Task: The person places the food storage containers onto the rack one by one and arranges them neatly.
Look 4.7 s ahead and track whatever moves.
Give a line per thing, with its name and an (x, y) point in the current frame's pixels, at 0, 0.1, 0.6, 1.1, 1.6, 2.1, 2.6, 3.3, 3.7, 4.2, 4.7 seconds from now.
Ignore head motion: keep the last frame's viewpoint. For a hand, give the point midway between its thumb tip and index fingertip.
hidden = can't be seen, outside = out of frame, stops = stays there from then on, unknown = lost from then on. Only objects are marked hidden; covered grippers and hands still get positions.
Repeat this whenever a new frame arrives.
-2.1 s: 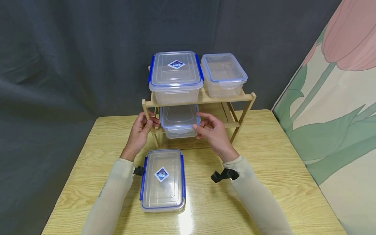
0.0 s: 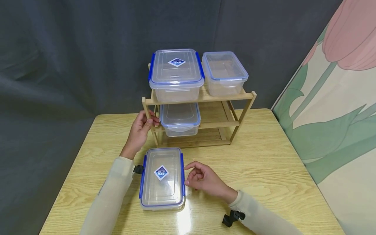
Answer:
flat clear container with dark blue clips and diamond label: (163, 178) (163, 178) (163, 178) (163, 178) (162, 178) (165, 178) (167, 178) (173, 178) (180, 177) (193, 177) (204, 175)
right hand: (189, 177) (188, 180) (186, 190) (184, 193) (182, 192) (186, 191) (186, 188) (192, 184) (202, 184) (216, 184) (232, 183)

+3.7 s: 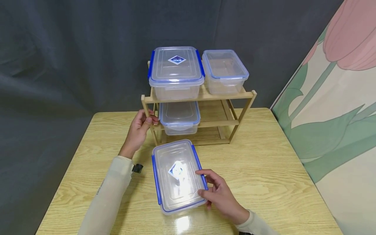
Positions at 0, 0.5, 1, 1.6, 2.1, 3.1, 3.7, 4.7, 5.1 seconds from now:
flat clear container with dark blue clips and diamond label: (179, 176) (192, 176) (204, 174) (224, 162) (231, 152) (229, 134) (226, 131) (223, 120) (223, 116)
right hand: (201, 183) (216, 183) (231, 182) (251, 173) (259, 163) (254, 142) (252, 137) (250, 128) (248, 125)

